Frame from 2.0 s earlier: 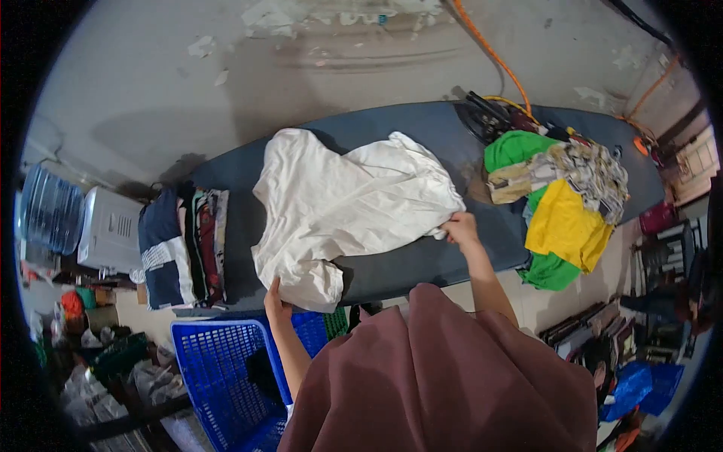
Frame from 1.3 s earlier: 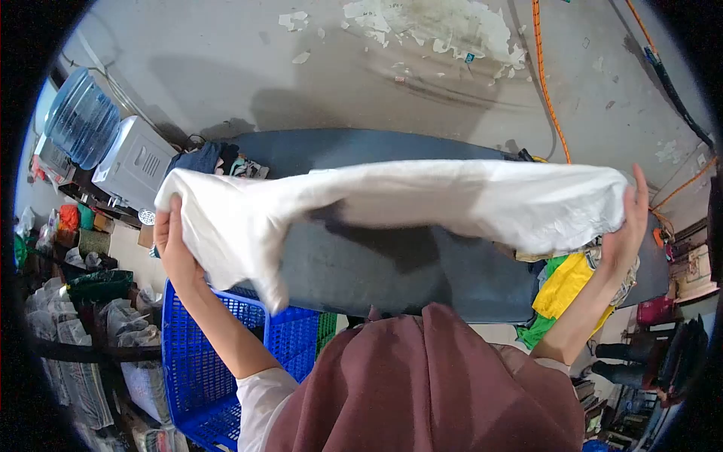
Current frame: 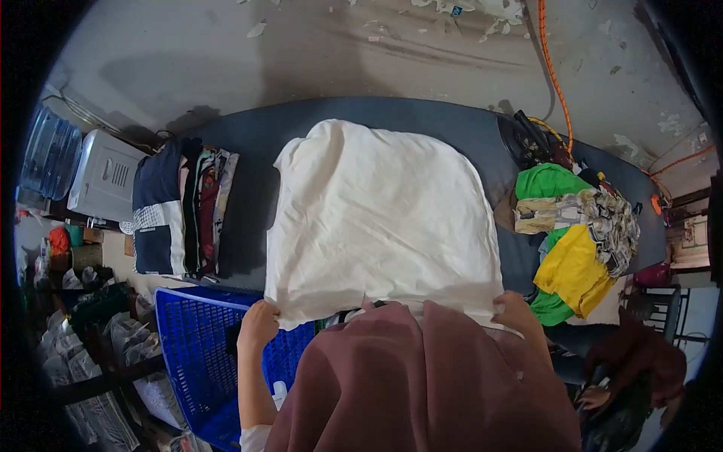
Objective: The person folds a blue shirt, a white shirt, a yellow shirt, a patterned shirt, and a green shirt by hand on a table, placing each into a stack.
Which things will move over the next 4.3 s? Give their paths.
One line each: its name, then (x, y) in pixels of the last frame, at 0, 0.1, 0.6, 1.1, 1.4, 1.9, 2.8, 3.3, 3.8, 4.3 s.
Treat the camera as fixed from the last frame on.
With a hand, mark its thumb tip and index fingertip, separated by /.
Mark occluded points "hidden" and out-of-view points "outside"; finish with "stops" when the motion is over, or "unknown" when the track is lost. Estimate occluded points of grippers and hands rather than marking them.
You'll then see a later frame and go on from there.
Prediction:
white T-shirt with blue-gray band: (384, 226) (383, 227) (380, 201) (377, 197) (399, 287) (388, 107) (384, 213) (371, 214) (362, 208) (397, 200)
left hand: (273, 321)/(276, 315) (274, 320)/(277, 317) (284, 233)/(276, 242) (157, 208)/(176, 198) (176, 213)/(181, 192) (151, 70)/(166, 82) (266, 267)/(256, 269) (321, 260)/(296, 245) (285, 234)/(309, 233) (281, 213)/(279, 210)
right hand: (493, 318)/(495, 304) (498, 314)/(500, 303) (505, 243)/(502, 234) (629, 234)/(627, 220) (645, 221)/(640, 210) (638, 100)/(635, 100) (520, 236)/(527, 233) (390, 196)/(397, 188) (358, 256)/(351, 258) (390, 244)/(382, 227)

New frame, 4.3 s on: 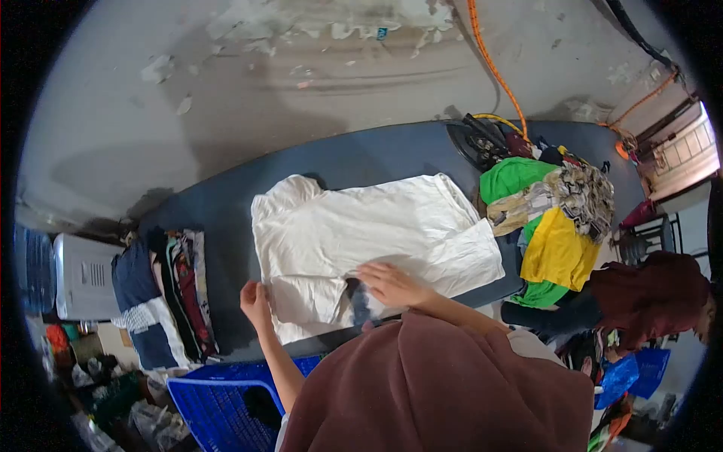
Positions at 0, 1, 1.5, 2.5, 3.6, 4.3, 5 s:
white T-shirt with blue-gray band: (367, 243) (369, 235) (364, 241) (358, 275) (361, 270) (361, 269) (348, 284)
left hand: (260, 284)/(257, 280) (265, 203)/(259, 210) (251, 257)/(252, 250) (230, 264)/(243, 263) (237, 251)/(238, 257) (282, 284)/(269, 278) (278, 293)/(278, 281)
right hand: (371, 289)/(360, 276) (458, 161)/(457, 159) (499, 192)/(496, 188) (462, 243)/(471, 225) (463, 244)/(471, 227) (463, 244)/(471, 227) (324, 275)/(315, 266)

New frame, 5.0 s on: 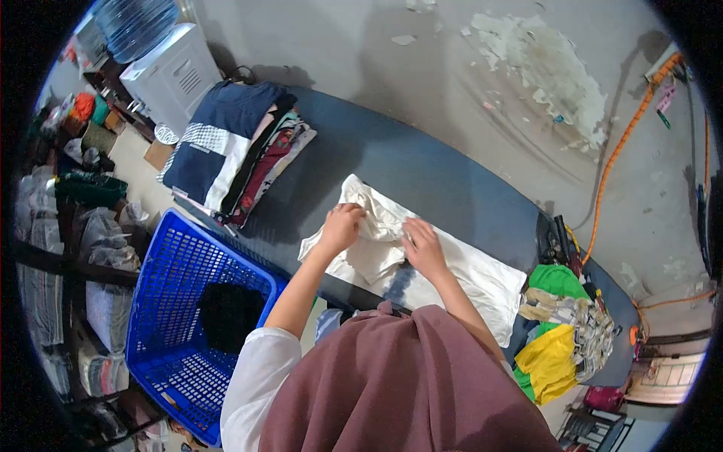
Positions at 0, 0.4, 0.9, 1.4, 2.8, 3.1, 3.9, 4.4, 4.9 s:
white T-shirt with blue-gray band: (416, 260) (404, 247) (399, 244) (399, 241) (414, 251) (420, 256) (430, 266) (378, 250) (368, 247)
left hand: (353, 223)/(362, 215) (343, 218)/(346, 200) (351, 233)/(351, 209) (357, 204)/(354, 195) (362, 230)/(366, 223) (357, 211)/(363, 199) (392, 274)/(383, 250) (393, 301)/(391, 279) (396, 316)/(390, 300)
right hand: (407, 238)/(406, 227) (372, 230)/(371, 217) (387, 217)/(388, 213) (414, 218)/(423, 219) (371, 263)/(387, 239) (401, 261)/(417, 238) (499, 292)/(512, 289) (407, 211)/(408, 201) (428, 250)/(427, 255)

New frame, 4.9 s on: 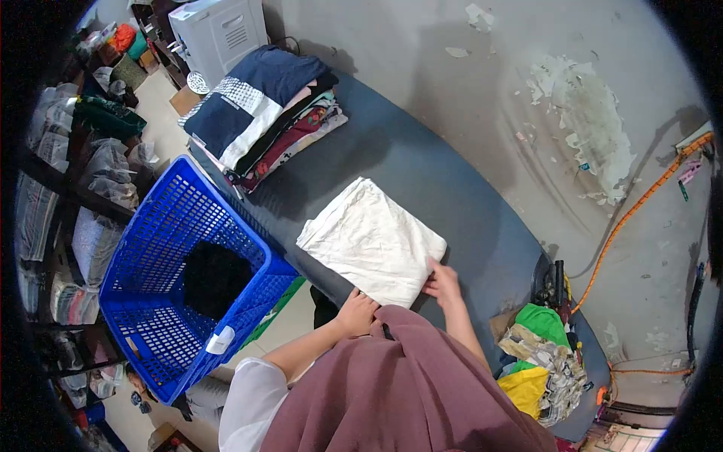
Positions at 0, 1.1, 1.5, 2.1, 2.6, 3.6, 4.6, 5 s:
white T-shirt with blue-gray band: (373, 243) (351, 288) (336, 269) (252, 102) (255, 96) (250, 94) stops
beige patterned shirt: (554, 367) (554, 367) (554, 367) (554, 367) (554, 367) (554, 367) (499, 353) (483, 253)
left hand: (382, 319)/(380, 302) (327, 273)/(359, 266) (296, 236)/(327, 236) (173, 95)/(198, 93) (214, 89)/(192, 71) (406, 257)/(404, 229) (506, 321)/(494, 324) (504, 231)/(502, 224)
right hand: (430, 261)/(427, 266) (419, 303)/(424, 291) (380, 257)/(374, 240) (260, 105)/(263, 100) (281, 91)/(300, 75) (466, 328)/(481, 321) (490, 391)/(485, 380) (552, 359)/(547, 356)

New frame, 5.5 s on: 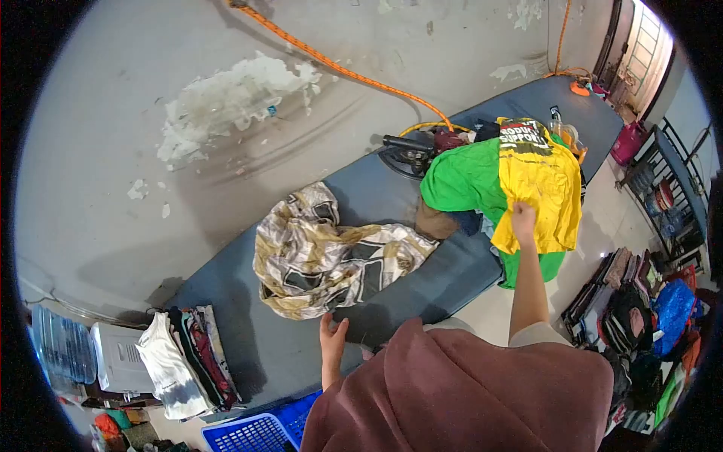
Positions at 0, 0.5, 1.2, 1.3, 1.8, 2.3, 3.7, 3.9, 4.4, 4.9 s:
beige patterned shirt: (322, 258) (322, 258) (321, 238) (323, 243) (522, 167) (509, 180) stops
yellow printed T-shirt: (539, 186) (344, 301) (285, 356) (281, 340) (334, 300) (332, 301) (328, 297) (313, 301) (236, 307) (200, 215)
left hand: (344, 320)/(328, 312) (297, 315)/(332, 306) (288, 366)/(301, 357) (292, 345)/(302, 336) (390, 282)/(375, 274) (304, 330)/(306, 323) (256, 312)/(253, 320) (219, 328)/(226, 331) (108, 386)/(103, 371) (72, 258)/(70, 259)
right hand: (517, 203)/(516, 207) (330, 393)/(325, 391) (312, 273)/(317, 251) (324, 242)/(332, 233) (559, 150)/(566, 144) (401, 275)/(394, 272) (382, 219)/(394, 209) (390, 186)/(388, 182) (553, 69)/(533, 62) (418, 15)/(410, 15)

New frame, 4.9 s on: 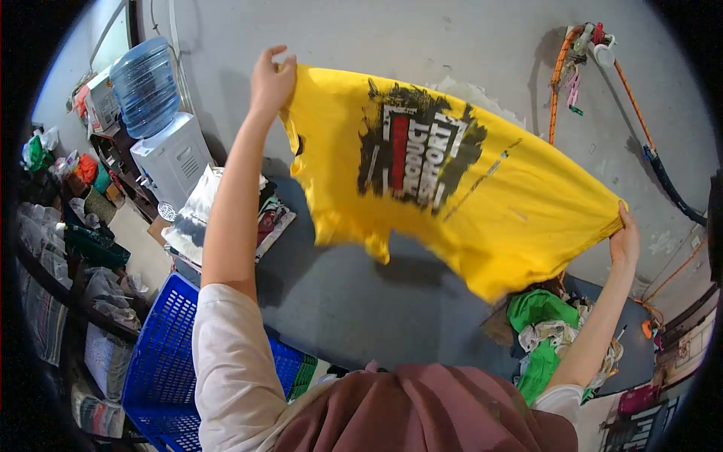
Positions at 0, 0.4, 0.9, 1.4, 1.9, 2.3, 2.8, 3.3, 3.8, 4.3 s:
yellow printed T-shirt: (441, 175) (405, 257) (404, 291) (398, 307) (378, 297) (379, 291) (379, 287) (369, 315) (371, 319) (375, 319)
left hand: (297, 60)/(286, 57) (293, 249)/(288, 247) (287, 295)/(284, 289) (283, 319)/(279, 309) (323, 314)/(310, 299) (347, 235)/(335, 226) (345, 241)/(343, 234) (319, 268)/(303, 255) (322, 255)/(310, 255) (312, 248)/(305, 252)
right hand: (623, 206)/(619, 200) (526, 311)/(535, 304) (506, 335)/(512, 328) (497, 364)/(502, 356) (445, 301)/(451, 289) (484, 293)/(483, 272) (493, 298)/(493, 291) (469, 327)/(477, 314) (474, 335)/(485, 326) (475, 333)/(500, 336)

